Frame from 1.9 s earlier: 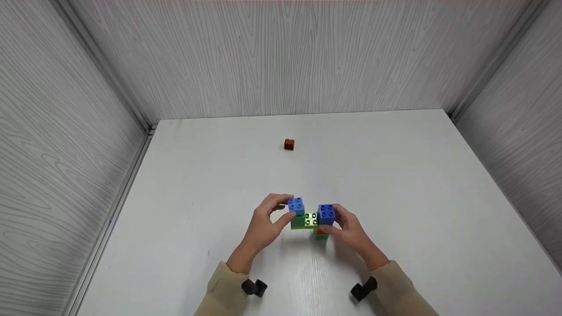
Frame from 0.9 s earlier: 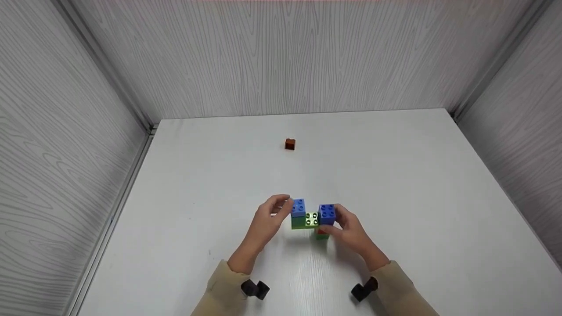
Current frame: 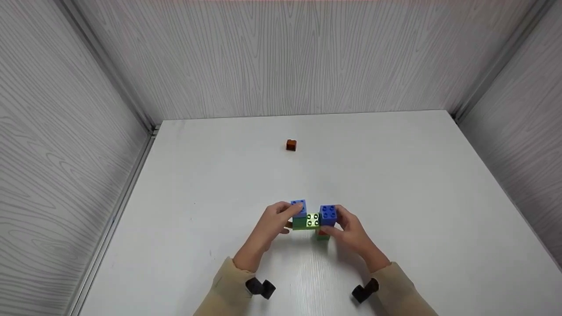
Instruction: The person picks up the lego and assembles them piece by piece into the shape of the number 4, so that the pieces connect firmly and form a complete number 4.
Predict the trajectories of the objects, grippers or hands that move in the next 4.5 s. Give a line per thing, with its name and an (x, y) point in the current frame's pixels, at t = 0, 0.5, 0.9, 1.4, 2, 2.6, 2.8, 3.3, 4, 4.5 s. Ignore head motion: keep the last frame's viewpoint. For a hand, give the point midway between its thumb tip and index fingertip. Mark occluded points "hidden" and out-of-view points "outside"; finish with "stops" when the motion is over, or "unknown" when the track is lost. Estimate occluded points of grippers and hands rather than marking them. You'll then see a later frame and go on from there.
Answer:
right hand: (319, 215) (318, 215) (318, 214) (318, 215) (317, 215) (322, 208) (327, 199) (320, 186) (306, 166) (300, 160)

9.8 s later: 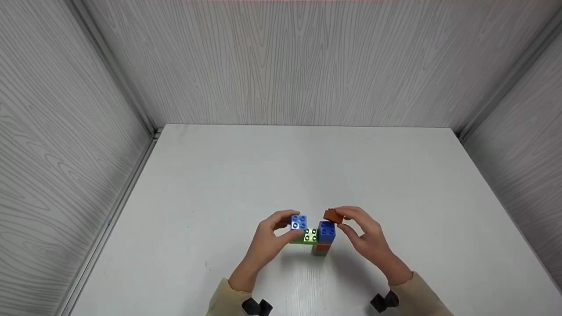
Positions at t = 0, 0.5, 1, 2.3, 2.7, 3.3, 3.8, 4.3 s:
right hand: (334, 214) (332, 221) (332, 224) (326, 226) (326, 223) stops

